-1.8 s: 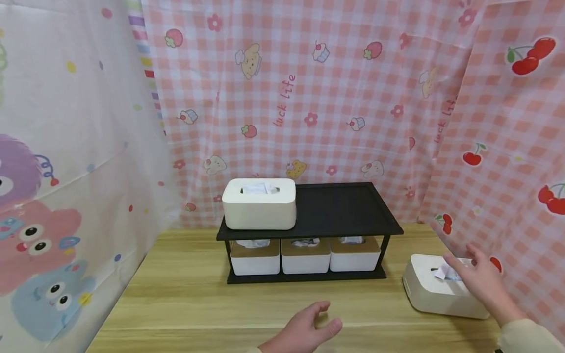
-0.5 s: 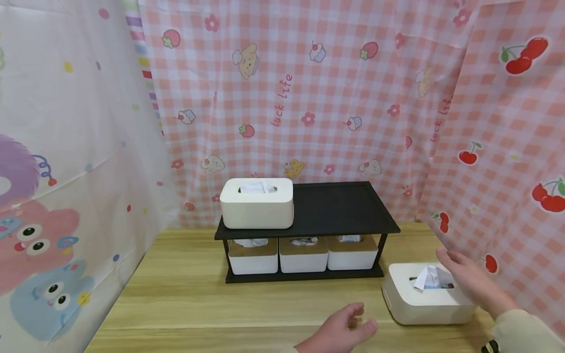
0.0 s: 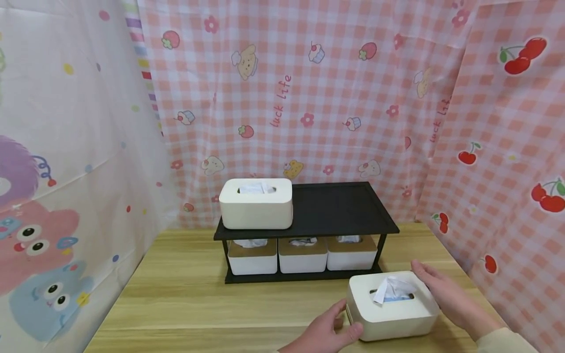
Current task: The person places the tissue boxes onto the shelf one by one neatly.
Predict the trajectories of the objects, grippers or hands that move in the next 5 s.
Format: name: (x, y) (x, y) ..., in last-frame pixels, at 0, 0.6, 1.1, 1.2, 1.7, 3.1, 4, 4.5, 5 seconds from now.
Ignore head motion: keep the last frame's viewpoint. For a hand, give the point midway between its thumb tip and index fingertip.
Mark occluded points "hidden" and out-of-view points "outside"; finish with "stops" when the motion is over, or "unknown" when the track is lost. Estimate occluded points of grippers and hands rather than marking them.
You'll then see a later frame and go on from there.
white tissue box: (393, 306) (349, 308) (319, 307) (315, 306) (311, 305) stops
left hand: (350, 304) (315, 303) (289, 299) (286, 298) (277, 297) (274, 290) stops
right hand: (406, 260) (366, 271) (344, 274) (341, 274) (339, 280) stops

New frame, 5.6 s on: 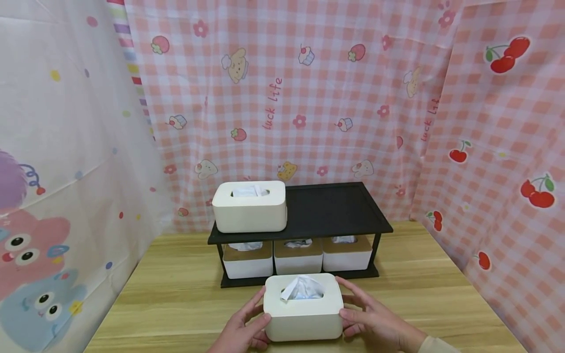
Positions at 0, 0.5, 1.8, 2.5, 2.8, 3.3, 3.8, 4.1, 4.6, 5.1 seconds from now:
white tissue box: (304, 307) (303, 307) (310, 293) (334, 256) (338, 242) (338, 231) (337, 222) (337, 219) (335, 213) (334, 210)
left hand: (268, 293) (266, 294) (271, 282) (289, 249) (293, 234) (296, 220) (298, 211) (298, 207) (301, 210) (302, 210)
right hand: (335, 286) (335, 285) (343, 276) (370, 246) (376, 233) (372, 219) (370, 210) (369, 206) (366, 201) (365, 201)

